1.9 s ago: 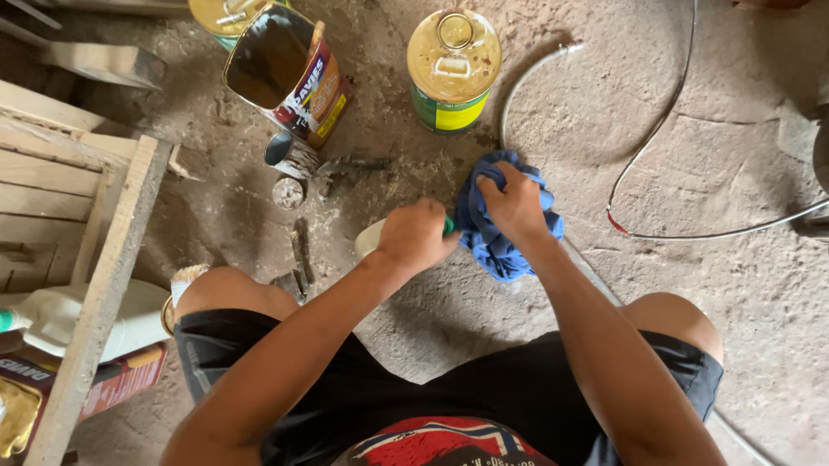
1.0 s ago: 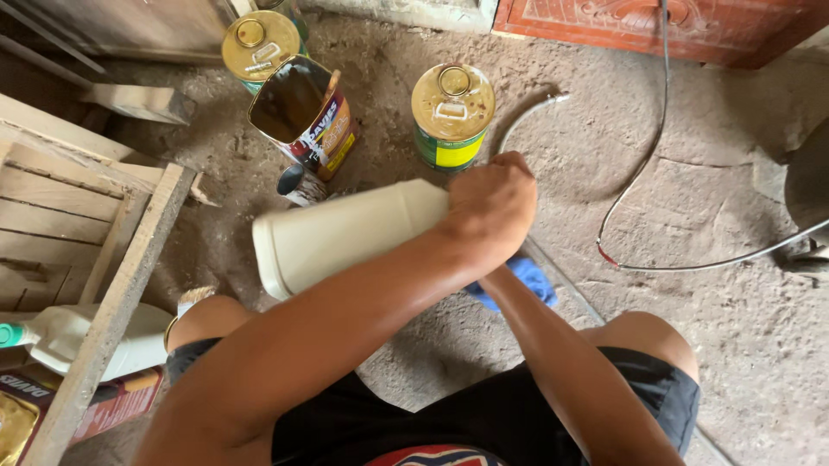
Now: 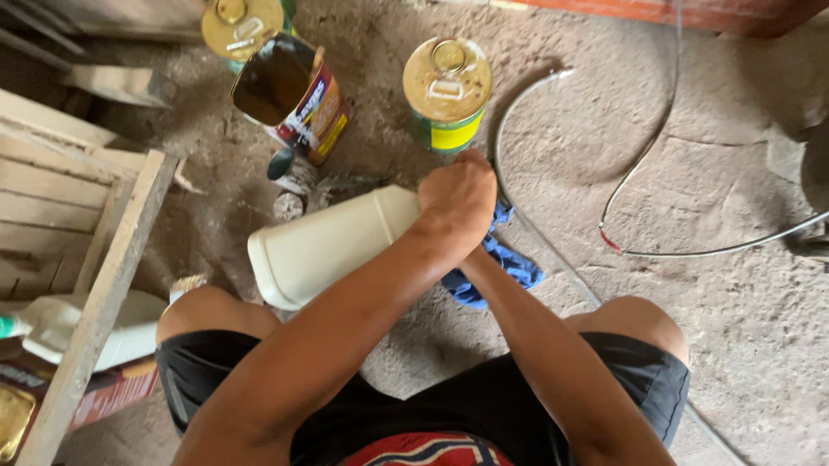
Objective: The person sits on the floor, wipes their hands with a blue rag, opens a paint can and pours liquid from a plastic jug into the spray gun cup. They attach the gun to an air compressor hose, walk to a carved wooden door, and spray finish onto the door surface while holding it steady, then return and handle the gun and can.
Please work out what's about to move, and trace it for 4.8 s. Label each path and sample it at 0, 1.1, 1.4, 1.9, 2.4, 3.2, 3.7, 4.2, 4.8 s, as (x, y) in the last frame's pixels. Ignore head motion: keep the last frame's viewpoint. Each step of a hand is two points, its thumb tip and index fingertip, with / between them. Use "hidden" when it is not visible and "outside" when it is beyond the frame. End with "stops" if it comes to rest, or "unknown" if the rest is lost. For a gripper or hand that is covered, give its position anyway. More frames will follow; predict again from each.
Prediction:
blue rag: (495, 265) (457, 193) (488, 166) (498, 176) (485, 162) (473, 207) (453, 212) (454, 216) (454, 203)
white plastic jug with green cap: (339, 243) (359, 193) stops
left hand: (474, 174)/(454, 159) (433, 186)/(412, 147) (463, 149)/(489, 167) (429, 146)/(473, 154) (416, 150)/(452, 168) (482, 181)/(460, 116) (454, 154)/(461, 99) (465, 156)/(434, 83) (472, 176)/(475, 134)
right hand: (438, 189)/(443, 197) (496, 137)/(484, 152) (477, 162)/(474, 167) (470, 169)/(481, 160) (456, 168)/(462, 163) (488, 160)/(489, 173) (471, 170)/(467, 175) (472, 155)/(471, 167) (468, 155)/(466, 165)

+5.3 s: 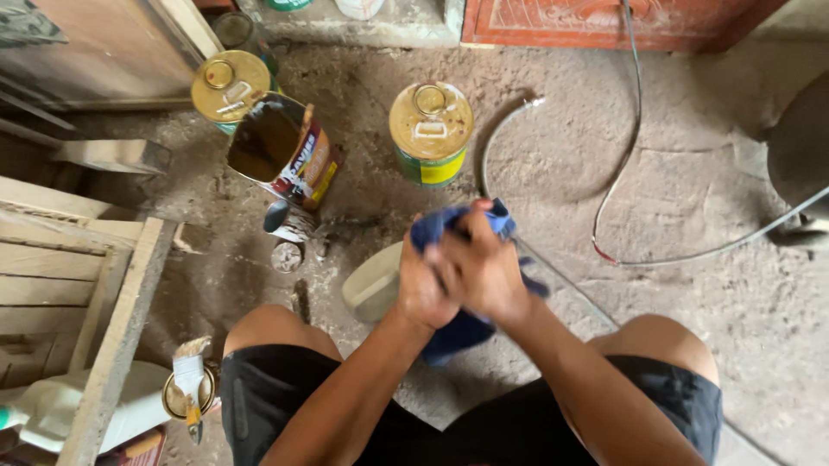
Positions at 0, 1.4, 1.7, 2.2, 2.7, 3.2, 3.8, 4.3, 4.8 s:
blue rag: (464, 272) (485, 270) (463, 266) (488, 279) (479, 282) (475, 284) (468, 292) stops
white plastic jug with green cap: (374, 283) (374, 283) (374, 283) (392, 279) (382, 285) (390, 275) (260, 270) outside (105, 122)
left hand: (421, 221)/(470, 212) (393, 222)/(468, 208) (424, 226)/(474, 230) (433, 271)/(404, 261) (442, 269)/(419, 249) (426, 271)/(428, 250) (232, 235)/(222, 226) outside outside
right hand: (457, 240)/(462, 230) (501, 177)/(502, 182) (455, 208)/(468, 217) (500, 199)/(521, 213) (482, 215)/(507, 226) (469, 230)/(496, 225) (462, 256)/(480, 241) (468, 268)/(480, 246) (489, 281)/(503, 268)

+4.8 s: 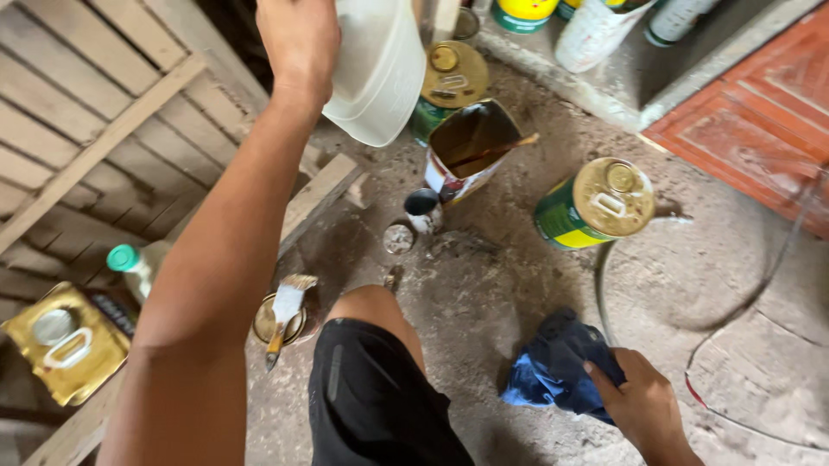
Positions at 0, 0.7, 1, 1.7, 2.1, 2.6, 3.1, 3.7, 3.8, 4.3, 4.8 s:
blue rag: (560, 369) (582, 367) (616, 322) (597, 308) (595, 315) (591, 339) (574, 336) (636, 356) (645, 352) (648, 337) (629, 368)
white plastic jug with green cap: (373, 71) (384, 149) (399, 150) stops
left hand: outside (377, 100)/(361, 103) (531, 249)/(544, 243) (556, 249)/(608, 275) (534, 232)/(588, 215) (524, 226)/(572, 213) (593, 280)/(649, 308) (593, 267)/(667, 317) (590, 259)/(664, 313) (614, 287)/(623, 308) (649, 343)/(669, 302)
right hand: (590, 366)/(608, 362) (640, 365)/(630, 370) (638, 325)/(627, 315) (580, 291)/(589, 283) (619, 280)/(620, 269) (574, 290)/(581, 289) (655, 287)/(658, 288) (701, 287)/(680, 286) (689, 300)/(672, 294) (656, 306)/(652, 294) (662, 291)/(659, 282)

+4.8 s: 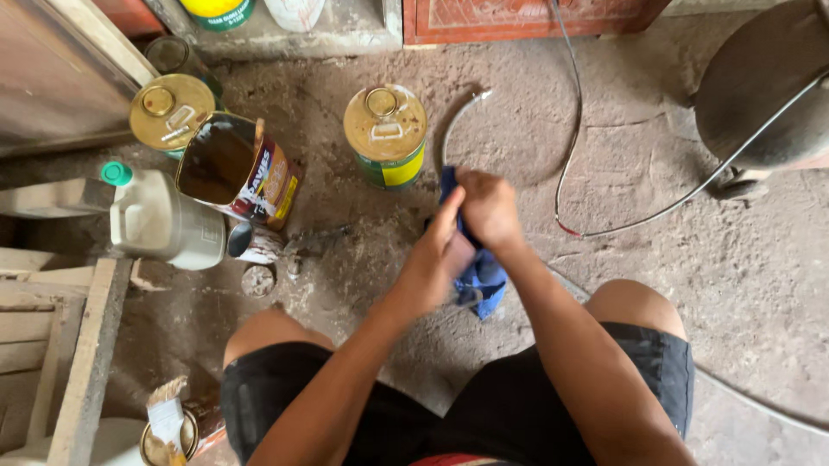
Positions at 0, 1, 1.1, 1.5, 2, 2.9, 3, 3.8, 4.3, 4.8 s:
blue rag: (474, 265) (458, 268) (465, 260) (466, 270) (415, 295) (392, 230) (396, 239) (428, 253) (413, 276) (414, 266)
left hand: (453, 241)/(451, 193) (413, 267)/(432, 233) (419, 267)/(441, 229) (438, 269)/(452, 238) (421, 176)/(432, 151) (396, 177)/(401, 188) (437, 196)/(438, 190) (386, 162)/(411, 166) (421, 197)/(419, 199) (404, 191)/(408, 190)
right hand: (469, 179)/(464, 172) (445, 208)/(448, 210) (453, 194)/(457, 202) (439, 200)/(446, 207) (472, 182)/(440, 174) (538, 149)/(447, 168) (513, 167)/(430, 181) (518, 186)/(417, 194) (503, 182)/(418, 219) (518, 182)/(410, 208)

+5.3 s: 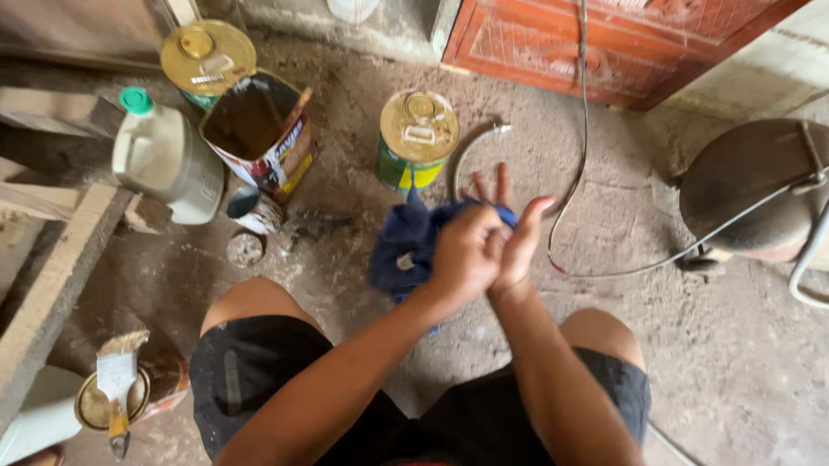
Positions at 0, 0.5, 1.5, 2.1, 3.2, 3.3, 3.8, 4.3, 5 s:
blue rag: (414, 252) (411, 278) (418, 262) (483, 238) (445, 31) (421, 5) (260, 105) (88, 211) (66, 231)
paint-stained spray gun with metal cup: (269, 216) (269, 216) (269, 216) (269, 216) (296, 263) (304, 254) (309, 237) stops
narrow metal scraper: (236, 307) (236, 307) (236, 307) (236, 307) (236, 307) (236, 307) (236, 307) (236, 307) (374, 169)
left hand: (491, 224)/(493, 220) (498, 250)/(497, 247) (443, 206)/(450, 213) (424, 196)/(424, 202) (317, 275)/(321, 284) (322, 268)/(319, 286) (191, 215)/(76, 266) (75, 273)/outside (255, 203)/(217, 198)
right hand: (562, 198)/(502, 161) (577, 204)/(500, 168) (453, 247)/(451, 215) (515, 191)/(528, 183) (364, 54)/(377, 38) (321, 27)/(334, 8) unknown

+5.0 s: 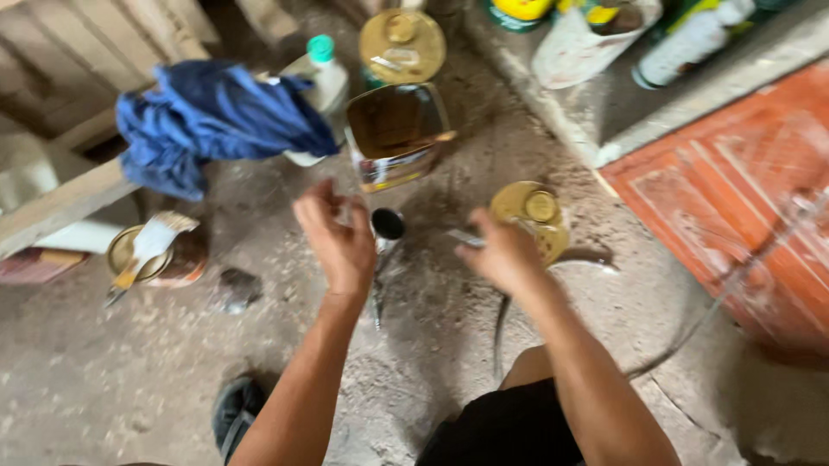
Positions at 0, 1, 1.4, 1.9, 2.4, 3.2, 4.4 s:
narrow metal scraper: (469, 239) (571, 226) (563, 216) (561, 217) (557, 214) (574, 261) (482, 309)
small round gold can cap: (540, 206) hidden hidden hidden hidden (463, 254) (413, 311)
left hand: (355, 202)/(330, 180) (531, 219)/(515, 198) (536, 223)/(516, 198) (542, 221)/(520, 191) (536, 214)/(513, 186) (450, 256)/(455, 249) (295, 157)/(246, 99)
right hand: (460, 249)/(475, 221) (561, 246)/(578, 235) (572, 232)/(572, 238) (568, 228)/(568, 234) (560, 225)/(561, 232) (568, 265)/(569, 263) (357, 239)/(364, 213)

